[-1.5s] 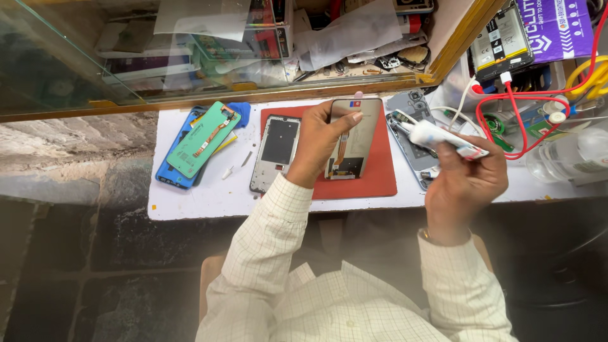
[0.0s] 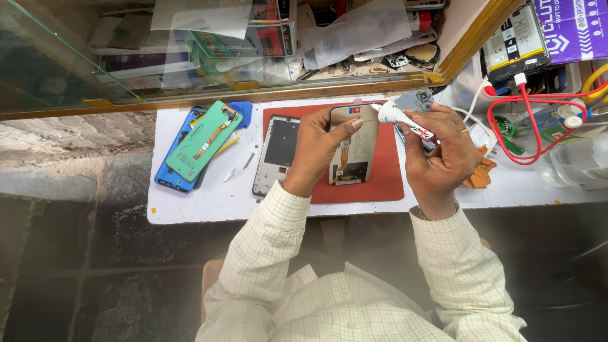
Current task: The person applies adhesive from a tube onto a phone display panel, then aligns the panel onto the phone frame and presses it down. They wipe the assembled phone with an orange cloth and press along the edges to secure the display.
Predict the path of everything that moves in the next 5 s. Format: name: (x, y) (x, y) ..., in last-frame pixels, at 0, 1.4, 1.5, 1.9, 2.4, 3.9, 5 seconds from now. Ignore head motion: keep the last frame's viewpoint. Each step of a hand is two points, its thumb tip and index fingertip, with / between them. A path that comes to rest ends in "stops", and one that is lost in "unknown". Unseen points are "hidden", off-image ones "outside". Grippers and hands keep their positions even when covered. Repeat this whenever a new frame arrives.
phone display panel with silver back: (353, 143) (351, 145) (348, 143) (329, 145) (334, 159) stops
white adhesive tube: (406, 122) (410, 125) (414, 126) (408, 148) (341, 153) (345, 152) (364, 152)
left hand: (359, 123)/(358, 123) (355, 123)/(353, 123) (353, 127)/(350, 123) (310, 143)/(307, 129) (316, 153)/(314, 149) stops
right hand: (402, 123)/(415, 119) (409, 125)/(422, 119) (412, 133)/(426, 126) (408, 150)/(426, 145) (345, 158)/(353, 150) (348, 156)/(356, 150) (366, 157)/(375, 148)

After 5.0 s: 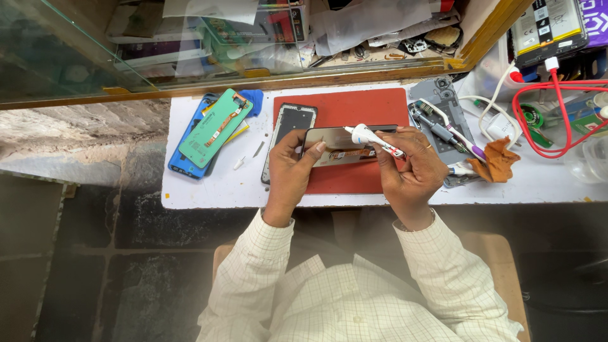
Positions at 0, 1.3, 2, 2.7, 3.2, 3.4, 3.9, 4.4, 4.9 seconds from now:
phone display panel with silver back: (348, 146) (344, 146) (340, 150) (340, 145) (416, 141) (375, 137) (364, 141) (365, 149) (365, 149)
white adhesive tube: (374, 140) (399, 140) (415, 142) (442, 149) (432, 146) (384, 136) (380, 150) (398, 138) (390, 138)
left hand: (323, 144)/(321, 136) (320, 145)/(318, 137) (311, 149)/(309, 141) (313, 150)/(308, 140) (388, 175)/(372, 161) (349, 169)/(351, 137) (361, 113)/(359, 106) (363, 126)/(365, 118) (368, 126)/(370, 119)
right hand: (376, 145)/(385, 135) (396, 143)/(407, 135) (413, 145)/(424, 139) (443, 154)/(460, 146) (445, 152)/(457, 136) (392, 141)/(397, 130) (386, 153)/(393, 139) (403, 143)/(418, 135) (393, 144)/(406, 137)

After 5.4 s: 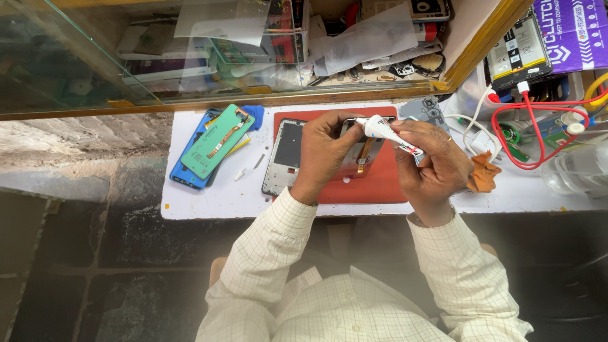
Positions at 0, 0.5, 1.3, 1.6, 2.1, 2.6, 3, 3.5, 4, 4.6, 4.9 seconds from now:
phone display panel with silver back: (361, 147) (362, 147) (362, 147) (361, 147) (360, 147) (361, 147) (361, 146) (359, 147) (358, 147) (356, 147) (349, 141)
white adhesive tube: (389, 134) (387, 135) (397, 131) (394, 131) (401, 131) (401, 133) (406, 133) (412, 133) (422, 133) (427, 133) (435, 140)
left hand: (360, 126)/(361, 124) (360, 125)/(363, 121) (364, 125)/(365, 123) (362, 128)/(363, 124) (365, 127)/(365, 122) (365, 126)/(364, 121) (363, 127)/(364, 119) (363, 126)/(362, 121) (361, 126)/(359, 120) (359, 126)/(357, 120) (352, 118)/(355, 98)
right hand: (391, 138)/(405, 132) (390, 138)/(401, 134) (399, 135)/(414, 128) (395, 136)/(410, 128) (403, 134)/(418, 128) (404, 136)/(416, 130) (407, 137)/(420, 131) (413, 136)/(427, 130) (422, 135)/(438, 129) (427, 136)/(443, 131) (437, 146)/(455, 141)

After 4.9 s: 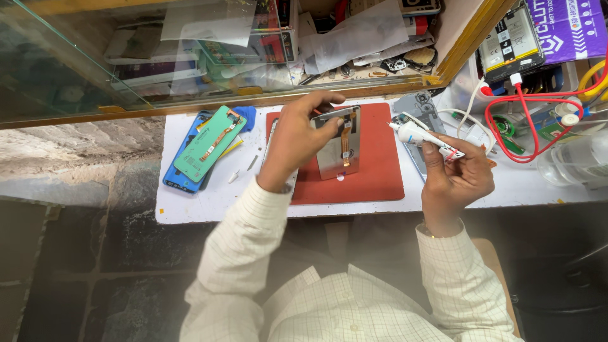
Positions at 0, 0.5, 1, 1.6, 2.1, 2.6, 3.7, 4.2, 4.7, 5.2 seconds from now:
phone display panel with silver back: (338, 143) (346, 145) (343, 153) (344, 154) (343, 153) (342, 151) (335, 147) (335, 146) (335, 140) (367, 143)
white adhesive tube: (426, 139) (378, 146) (338, 149) (342, 149) (349, 148) (364, 145) (402, 138) (411, 139) (445, 144) (482, 155)
left hand: (340, 119)/(343, 98) (314, 144)/(311, 132) (313, 154)/(312, 144) (313, 157)/(311, 147) (311, 156)/(309, 147) (308, 155)/(305, 145) (302, 152)/(301, 143) (300, 153)/(298, 143) (297, 150)/(292, 139) (321, 158)/(318, 146)
right hand: (427, 144)/(445, 139) (381, 151)/(397, 145) (342, 155)/(350, 147) (344, 154)/(352, 146) (353, 152)/(360, 145) (367, 150)/(373, 140) (401, 143)/(412, 135) (410, 143)/(422, 136) (444, 147)/(461, 145) (486, 162)/(495, 151)

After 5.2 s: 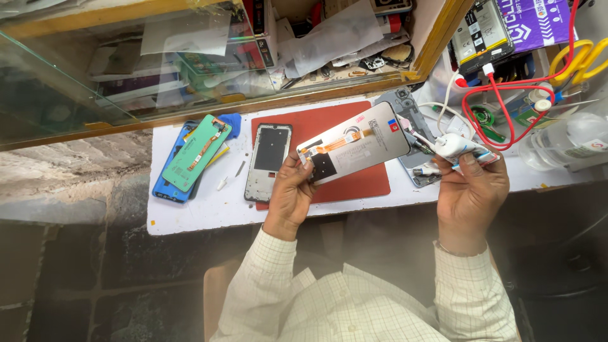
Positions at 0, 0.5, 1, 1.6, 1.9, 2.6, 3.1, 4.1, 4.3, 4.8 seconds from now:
phone display panel with silver back: (353, 143) (329, 158) (331, 157) (374, 170) (419, 174) (388, 166) (357, 159) (352, 155) (338, 147) (340, 152)
white adhesive tube: (464, 148) (425, 145) (409, 144) (451, 126) (492, 126) (487, 127) (441, 143) (438, 144) (445, 151) (382, 162)
left hand: (309, 161)/(306, 150) (291, 172)/(284, 161) (291, 170)/(285, 159) (328, 184)/(324, 170) (372, 182)/(371, 170) (343, 180)/(337, 165) (318, 178)/(309, 165) (314, 177)/(304, 162) (311, 172)/(298, 162) (336, 174)/(312, 158)
right hand: (467, 155)/(476, 144) (421, 148)/(439, 144) (408, 148)/(424, 140) (458, 135)/(460, 124) (496, 139)/(500, 126) (494, 136)/(502, 125) (441, 149)/(461, 144) (437, 152)/(455, 145) (446, 153)/(464, 146) (385, 164)/(394, 157)

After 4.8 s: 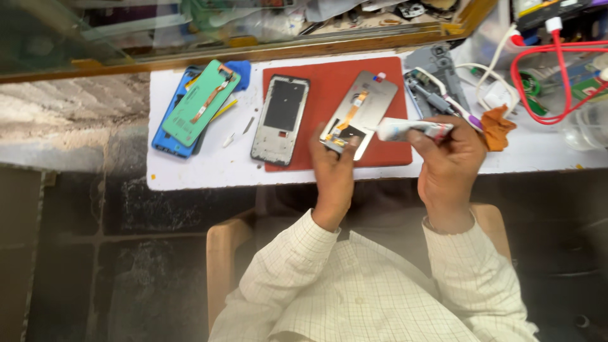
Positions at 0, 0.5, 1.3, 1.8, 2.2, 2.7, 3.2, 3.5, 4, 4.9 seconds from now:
white adhesive tube: (410, 130) (294, 114) (279, 118) (280, 137) (273, 131) (256, 216) (234, 223) (249, 224) (306, 215) (309, 205)
small white tube cap: (228, 141) (228, 141) (228, 141) (228, 141) (228, 141) (228, 141) (238, 157) (245, 169) (311, 173) (315, 161)
left hand: (353, 140)/(328, 120) (359, 180)/(334, 146) (354, 242)/(347, 230) (339, 254)/(336, 250) (325, 244)/(325, 237) (248, 219)/(248, 192) (213, 214)/(226, 190) (234, 214)/(245, 191) (301, 206)/(310, 180) (304, 192)/(315, 170)
right hand: (413, 132)/(425, 125) (299, 112)/(301, 101) (279, 116)/(279, 112) (285, 136)/(285, 127) (280, 132)/(274, 124) (266, 223)/(264, 208) (238, 162)/(236, 159) (247, 170)/(243, 160) (320, 172)/(317, 159) (323, 160)/(317, 149)

